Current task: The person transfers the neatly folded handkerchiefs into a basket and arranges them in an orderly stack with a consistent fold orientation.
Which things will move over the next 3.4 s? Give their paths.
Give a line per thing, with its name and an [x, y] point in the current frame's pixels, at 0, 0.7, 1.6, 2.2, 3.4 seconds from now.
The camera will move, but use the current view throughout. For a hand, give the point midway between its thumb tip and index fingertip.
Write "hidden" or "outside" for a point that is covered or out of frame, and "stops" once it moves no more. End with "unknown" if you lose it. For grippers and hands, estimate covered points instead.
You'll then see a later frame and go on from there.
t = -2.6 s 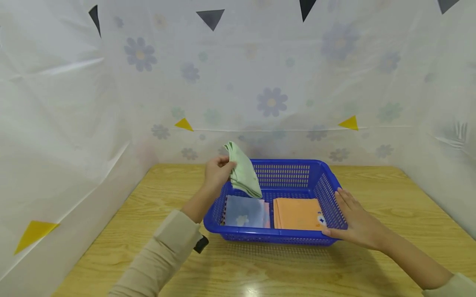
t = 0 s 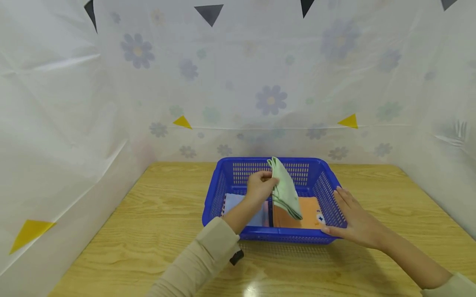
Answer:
light green folded handkerchief: hidden [296, 194] [306, 198] [307, 200] [297, 209]

